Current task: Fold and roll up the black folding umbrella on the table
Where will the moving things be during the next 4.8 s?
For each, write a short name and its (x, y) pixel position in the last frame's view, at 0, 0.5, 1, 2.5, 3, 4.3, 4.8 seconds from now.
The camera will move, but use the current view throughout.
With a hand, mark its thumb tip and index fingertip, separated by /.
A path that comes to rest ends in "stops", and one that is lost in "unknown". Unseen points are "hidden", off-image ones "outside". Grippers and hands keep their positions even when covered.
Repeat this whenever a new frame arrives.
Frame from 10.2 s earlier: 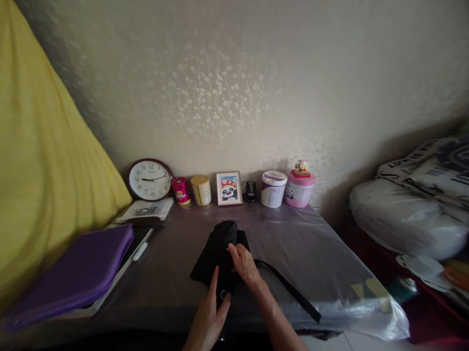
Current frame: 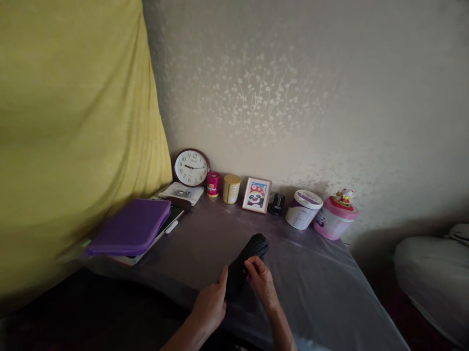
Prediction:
black folding umbrella: (243, 267) (242, 268) (241, 267) (243, 266) (232, 259) (247, 243) (247, 250)
left hand: (220, 301)/(226, 267) (220, 302)/(224, 268) (220, 302)/(221, 267) (218, 299)/(227, 267) (215, 276)/(207, 255) (227, 270)/(220, 276) unknown
right hand: (247, 261)/(246, 269) (243, 258)/(244, 261) (268, 259)/(263, 264) (284, 284)/(277, 278) (283, 285)/(277, 279) (302, 270)/(295, 265) unknown

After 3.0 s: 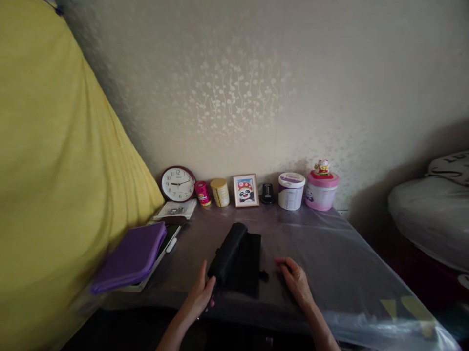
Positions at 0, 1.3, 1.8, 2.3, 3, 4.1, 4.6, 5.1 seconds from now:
black folding umbrella: (230, 255) (231, 236) (237, 243) (241, 249) (255, 260) (253, 262) (251, 261) (253, 265)
left hand: (216, 276)/(206, 259) (215, 266)/(211, 273) unknown
right hand: (282, 265)/(276, 261) (294, 246)/(289, 243) unknown

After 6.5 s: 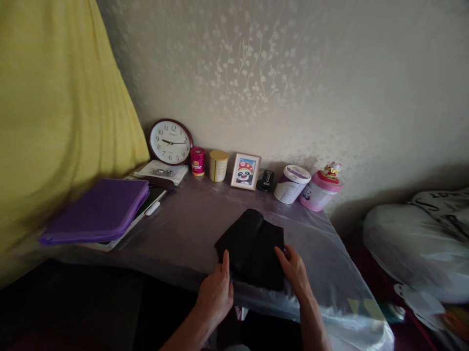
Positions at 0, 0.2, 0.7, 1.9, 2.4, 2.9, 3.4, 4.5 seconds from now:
left hand: (229, 280)/(226, 251) (229, 280)/(226, 252) (229, 281)/(226, 253) (230, 280)/(232, 253) (231, 277)/(227, 249) (232, 277)/(232, 269) (232, 275)/(225, 254) (234, 274)/(226, 255)
right hand: (277, 247)/(278, 244) (270, 244)/(270, 237) (242, 223)/(246, 215) (236, 251)/(228, 246) (246, 212)/(242, 210) (223, 256)/(215, 264) (281, 251)/(280, 248) (238, 227)/(243, 218)

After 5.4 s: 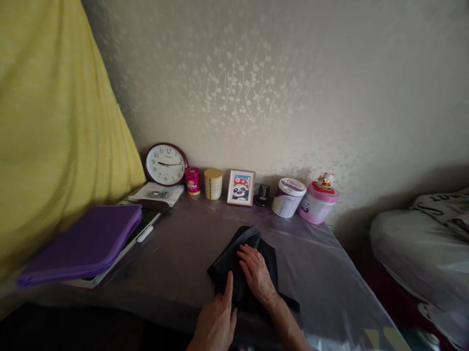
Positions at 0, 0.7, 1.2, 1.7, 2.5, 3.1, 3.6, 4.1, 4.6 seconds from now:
left hand: (231, 308)/(230, 275) (229, 308)/(226, 277) (231, 307)/(224, 276) (232, 304)/(223, 275) (229, 300)/(220, 273) (229, 300)/(219, 274) (230, 303)/(221, 276) (228, 311)/(223, 273) (226, 307)/(230, 275)
right hand: (244, 262)/(237, 253) (225, 255)/(223, 259) (279, 264)/(277, 259) (278, 266)/(276, 267) (274, 254)/(272, 247) (270, 258)/(267, 257) (240, 239)/(246, 232) (234, 244)/(241, 234) (229, 259)/(223, 255)

